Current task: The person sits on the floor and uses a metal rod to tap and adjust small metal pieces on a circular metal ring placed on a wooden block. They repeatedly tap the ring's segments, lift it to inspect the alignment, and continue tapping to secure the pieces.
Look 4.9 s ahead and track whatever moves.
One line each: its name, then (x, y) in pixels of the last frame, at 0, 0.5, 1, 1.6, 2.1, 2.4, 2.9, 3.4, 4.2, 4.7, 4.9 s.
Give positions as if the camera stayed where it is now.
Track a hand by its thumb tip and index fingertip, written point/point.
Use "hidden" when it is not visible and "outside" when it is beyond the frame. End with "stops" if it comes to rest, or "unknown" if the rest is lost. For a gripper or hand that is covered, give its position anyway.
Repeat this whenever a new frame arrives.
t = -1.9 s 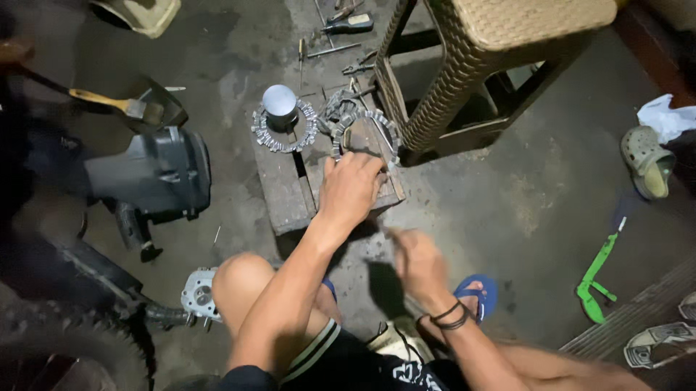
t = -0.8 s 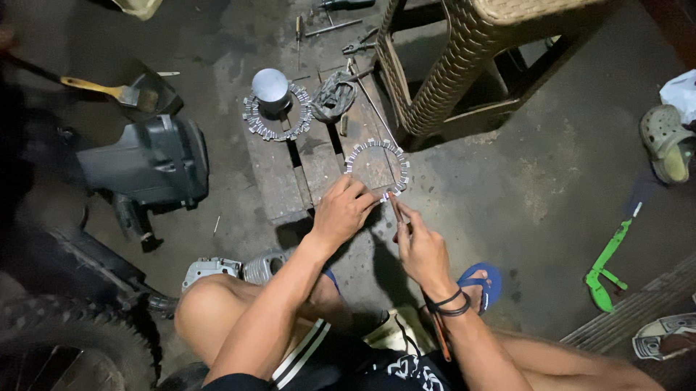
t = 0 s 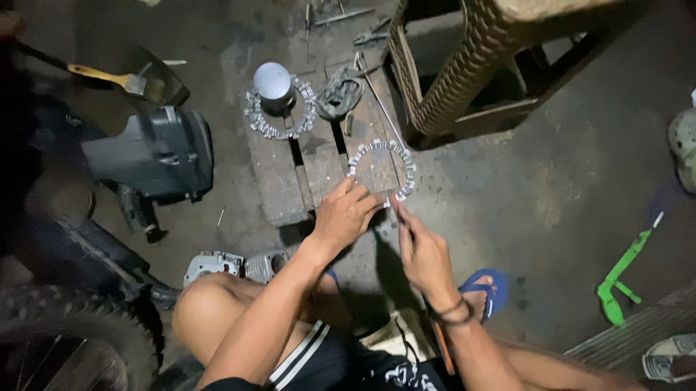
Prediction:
long metal rod (file) with orange handle: (401, 220) (395, 202) (398, 216) (393, 197) (398, 214) (400, 222) (399, 218) (399, 208) (400, 223) (396, 206) (402, 218)
right hand: (404, 229)/(398, 208) (400, 213)/(395, 194) (401, 222)/(396, 202) (396, 209)/(392, 187) (398, 224)/(396, 203) (407, 229)/(399, 208) (402, 233)/(398, 208) (405, 223)/(397, 199) (404, 239)/(397, 212) (398, 220)/(393, 197) (406, 227)/(399, 206)

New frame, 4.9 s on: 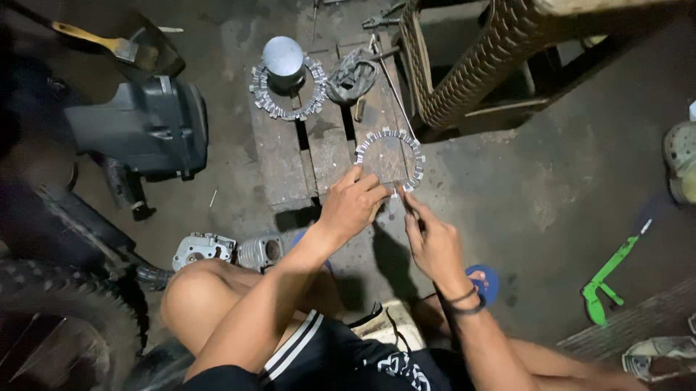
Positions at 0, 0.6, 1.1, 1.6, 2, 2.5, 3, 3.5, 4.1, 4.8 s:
long metal rod (file) with orange handle: (409, 210) (418, 199) (406, 206) (409, 211) (406, 208) (404, 210) (402, 200) (402, 199) (414, 213) (404, 196)
right hand: (412, 220)/(407, 198) (423, 208)/(420, 186) (410, 216)/(404, 196) (412, 220)/(408, 198) (410, 217)/(409, 197) (407, 216)/(406, 197) (406, 212)/(406, 191) (405, 208)/(403, 186) (411, 215)/(406, 194) (406, 210)/(402, 186)

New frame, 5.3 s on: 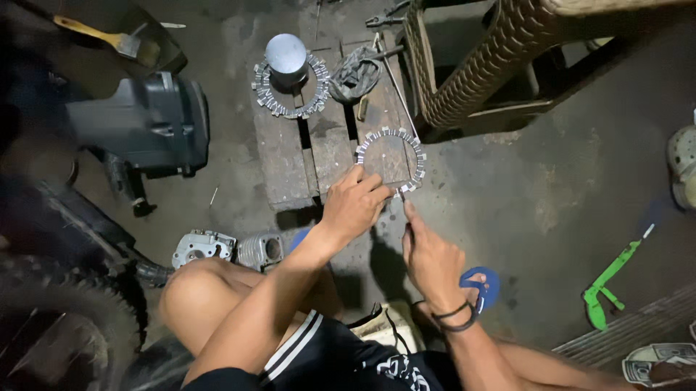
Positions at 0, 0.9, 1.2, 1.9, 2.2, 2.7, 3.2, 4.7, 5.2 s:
long metal rod (file) with orange handle: (408, 217) (410, 208) (410, 205) (411, 207) (410, 204) (404, 192) (411, 211) (406, 205) (405, 199)
right hand: (409, 233)/(405, 204) (412, 221)/(406, 199) (414, 217)/(408, 194) (416, 215)/(409, 192) (416, 213)/(407, 193) (408, 200)/(401, 178) (413, 217)/(408, 194) (408, 214)/(409, 190) (408, 208)/(407, 183)

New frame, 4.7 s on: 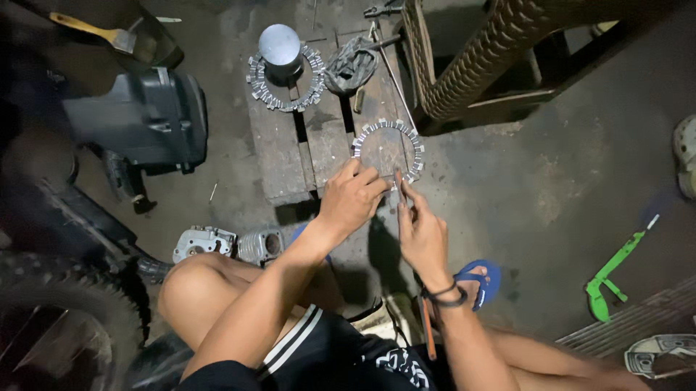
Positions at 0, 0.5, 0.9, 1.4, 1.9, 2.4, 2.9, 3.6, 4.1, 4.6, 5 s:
long metal rod (file) with orange handle: (402, 198) (401, 192) (413, 207) (401, 192) (407, 200) (416, 191) (404, 192) (410, 202) (400, 185) (400, 192) (423, 202)
right hand: (405, 207)/(406, 183) (404, 201)/(403, 176) (413, 211)/(406, 186) (410, 209)/(401, 185) (411, 211)/(403, 188) (422, 202)/(417, 179) (410, 204)/(401, 183) (413, 212)/(405, 189) (406, 193)/(398, 172) (404, 201)/(396, 179) (427, 210)/(423, 195)

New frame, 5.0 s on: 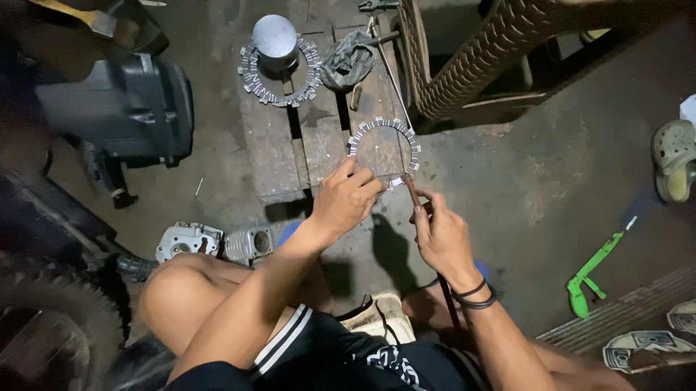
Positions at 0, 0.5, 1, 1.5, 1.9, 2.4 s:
long metal rod (file) with orange handle: (416, 202) (403, 207) (404, 210) (395, 195) (398, 207) (393, 192)
right hand: (421, 211)/(417, 195) (411, 216)/(399, 192) (410, 220)/(398, 194) (402, 209)/(392, 186) (405, 220)/(395, 194) (401, 205)/(392, 181)

